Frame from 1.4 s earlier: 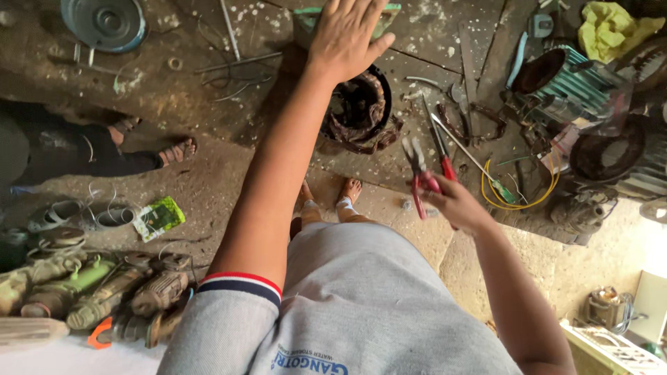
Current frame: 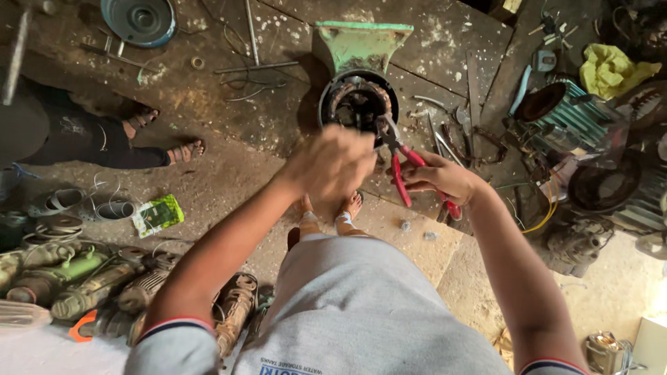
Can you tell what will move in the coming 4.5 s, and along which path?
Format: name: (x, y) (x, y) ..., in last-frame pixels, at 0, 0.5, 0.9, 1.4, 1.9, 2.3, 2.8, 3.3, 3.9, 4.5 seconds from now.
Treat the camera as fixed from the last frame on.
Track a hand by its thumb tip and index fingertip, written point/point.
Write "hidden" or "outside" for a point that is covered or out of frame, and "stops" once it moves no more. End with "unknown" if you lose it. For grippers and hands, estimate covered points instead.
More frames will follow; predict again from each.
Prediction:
green motor housing: (356, 89) (360, 99) (366, 95) (360, 97) (361, 97) (365, 98) stops
red-handled pliers: (398, 154) (399, 154) (394, 157) (404, 157) (408, 162) (400, 165) (395, 165) (388, 164) (403, 160) (408, 153)
bundle of burnt copper windings: (359, 104) (360, 117) (365, 116) (357, 118) (358, 122) (365, 128) stops
left hand: (364, 169)/(368, 156) (381, 49)/(382, 10) (380, 49)/(380, 18) (375, 50)/(378, 18) (376, 51)/(378, 16) (382, 52)/(383, 18) (381, 56)/(380, 18) (380, 53)/(382, 18) (376, 52)/(378, 19) (380, 53)/(383, 22)
right hand: (409, 173)/(398, 158) (404, 177)/(405, 171) (394, 163)/(402, 150) (405, 180)/(406, 153) (410, 182)/(402, 181) (397, 181)/(399, 172) (394, 180)/(399, 173) (385, 177)/(391, 163) (409, 178)/(401, 162) (415, 167)/(414, 158)

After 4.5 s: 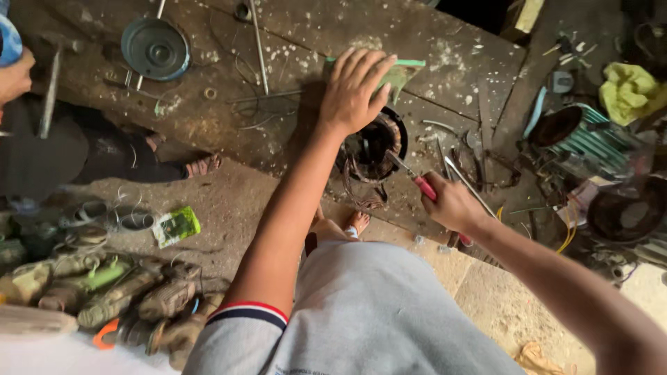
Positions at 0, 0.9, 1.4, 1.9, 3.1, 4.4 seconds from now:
green motor housing: (373, 133) (368, 127) (367, 122) (364, 128) (367, 136) (361, 143)
red-handled pliers: (417, 180) (409, 171) (476, 231) (472, 215) (367, 196) (378, 197)
bundle of burnt copper windings: (372, 158) (370, 160) (389, 154) (389, 154) (389, 154) (378, 141)
left hand: (387, 86)/(391, 56) (377, 75)/(381, 50) (345, 189)/(350, 149) (402, 180)/(382, 145) (358, 117)/(348, 97) (341, 127)/(325, 126)
right hand: (424, 195)/(423, 185) (419, 184)/(429, 167) (467, 248)/(460, 245) (464, 238)/(462, 227) (373, 215)/(366, 203) (380, 210)/(369, 197)

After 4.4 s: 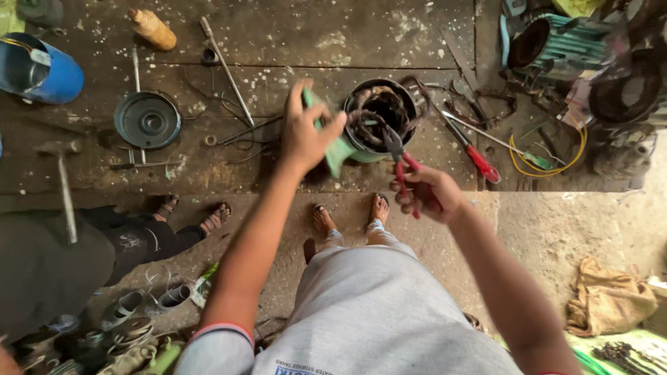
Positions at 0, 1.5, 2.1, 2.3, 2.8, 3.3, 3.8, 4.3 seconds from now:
green motor housing: (367, 123) (365, 116) (365, 116) (365, 111) (367, 115) (374, 110) (378, 119) (378, 120)
red-handled pliers: (402, 165) (400, 166) (402, 166) (393, 167) (405, 167) (396, 162) (408, 155) (395, 152)
bundle of burnt copper windings: (384, 112) (384, 103) (383, 108) (382, 108) (382, 103) (390, 100) (399, 106) (391, 111)
left hand: (344, 116)/(327, 122) (339, 128)/(332, 118) (333, 131)/(328, 125) (329, 131)/(326, 122) (333, 122)/(328, 100) (383, 132)/(368, 135) (379, 134)/(364, 137) (368, 129)/(351, 141)
right hand: (409, 175)/(393, 169) (408, 188)/(389, 172) (398, 183)/(400, 177) (391, 174)/(396, 164) (406, 187)/(397, 171) (395, 182)/(391, 169) (415, 172)/(397, 166) (392, 166)/(391, 156)

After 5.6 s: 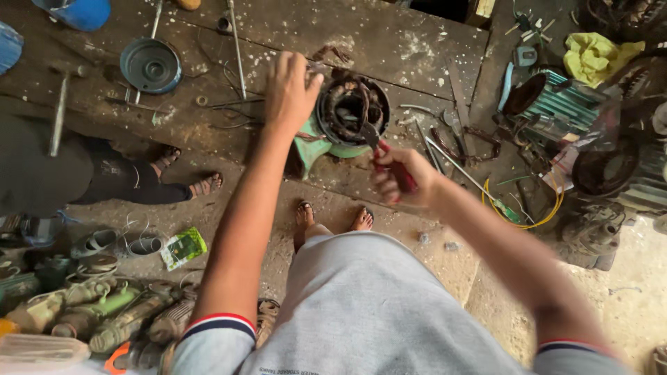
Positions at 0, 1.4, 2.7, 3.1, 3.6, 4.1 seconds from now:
red-handled pliers: (384, 154) (368, 158) (471, 233) (482, 170) (481, 176) (481, 176)
red-handled screwdriver: (430, 152) (430, 152) (430, 152) (430, 152) (439, 185) (444, 196)
bundle of burnt copper windings: (344, 104) (353, 110) (466, 133) stops
left hand: (317, 73)/(301, 67) (344, 118)/(333, 104) (412, 173)/(415, 154) (317, 140)/(308, 128) (333, 111)/(321, 95) (300, 152)/(297, 113)
right hand: (381, 162)/(379, 168) (359, 178)/(361, 175) (461, 249)/(466, 233) (470, 186)/(486, 170) (448, 205)/(453, 195) (453, 221)/(453, 210)

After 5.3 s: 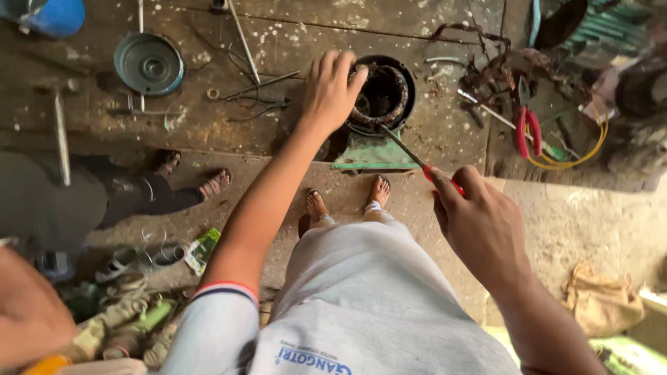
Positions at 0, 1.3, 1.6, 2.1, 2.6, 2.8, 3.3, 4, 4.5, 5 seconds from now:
green motor housing: (377, 109) (383, 115) (381, 112) (394, 102) (394, 102) (393, 99) (398, 102) (392, 103) (385, 103) (383, 113)
red-handled screwdriver: (420, 164) (381, 158) (378, 124) (396, 64) (481, 129) (512, 148) (465, 119) (432, 89) (406, 64) (415, 51)
left hand: (366, 71)/(353, 59) (366, 69)/(356, 63) (365, 67)/(357, 63) (366, 58)/(358, 63) (371, 101)/(358, 88) (413, 155)/(400, 140) (422, 157)/(403, 140) (434, 154)/(420, 132) (413, 155)/(415, 141) (407, 182)/(405, 161)
right hand: (435, 197)/(433, 172) (384, 185)/(388, 162) (399, 141)/(410, 144) (389, 85)/(399, 73) (501, 150)/(504, 128) (524, 168)/(530, 149) (479, 140)/(481, 119) (414, 88)/(444, 83) (386, 19)/(407, 29) outside

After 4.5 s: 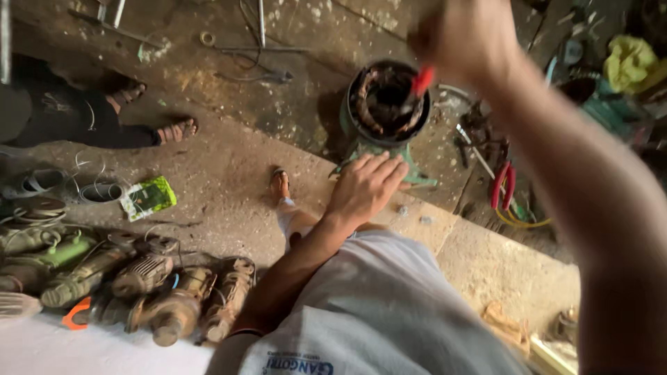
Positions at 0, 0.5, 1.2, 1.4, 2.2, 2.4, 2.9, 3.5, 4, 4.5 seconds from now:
green motor housing: (386, 117) (381, 126) (388, 138) (394, 139) (380, 133) stops
red-handled pliers: (504, 177) (504, 177) (504, 177) (502, 167) (446, 183) (416, 173) (416, 167) (415, 163) (414, 172) (419, 175)
red-handled screwdriver: (419, 85) (432, 76) (435, 136) stops
left hand: (396, 177)/(402, 164) (382, 201)/(387, 180) (385, 207)/(384, 184) (387, 180)/(385, 155) (398, 111)/(382, 113) (400, 112)/(388, 112) (396, 68)/(389, 57) (394, 66)/(386, 62) (398, 71)/(383, 77) (396, 68)/(381, 76)
right hand: (415, 32)/(431, 50) (461, 23)/(476, 25) (470, 171)/(482, 165) (488, 171)/(512, 170) (442, 209)/(434, 193) (424, 195)/(412, 183) (421, 184)/(418, 183) (412, 178)/(412, 184) (419, 179)/(423, 169) (427, 182)/(419, 190)

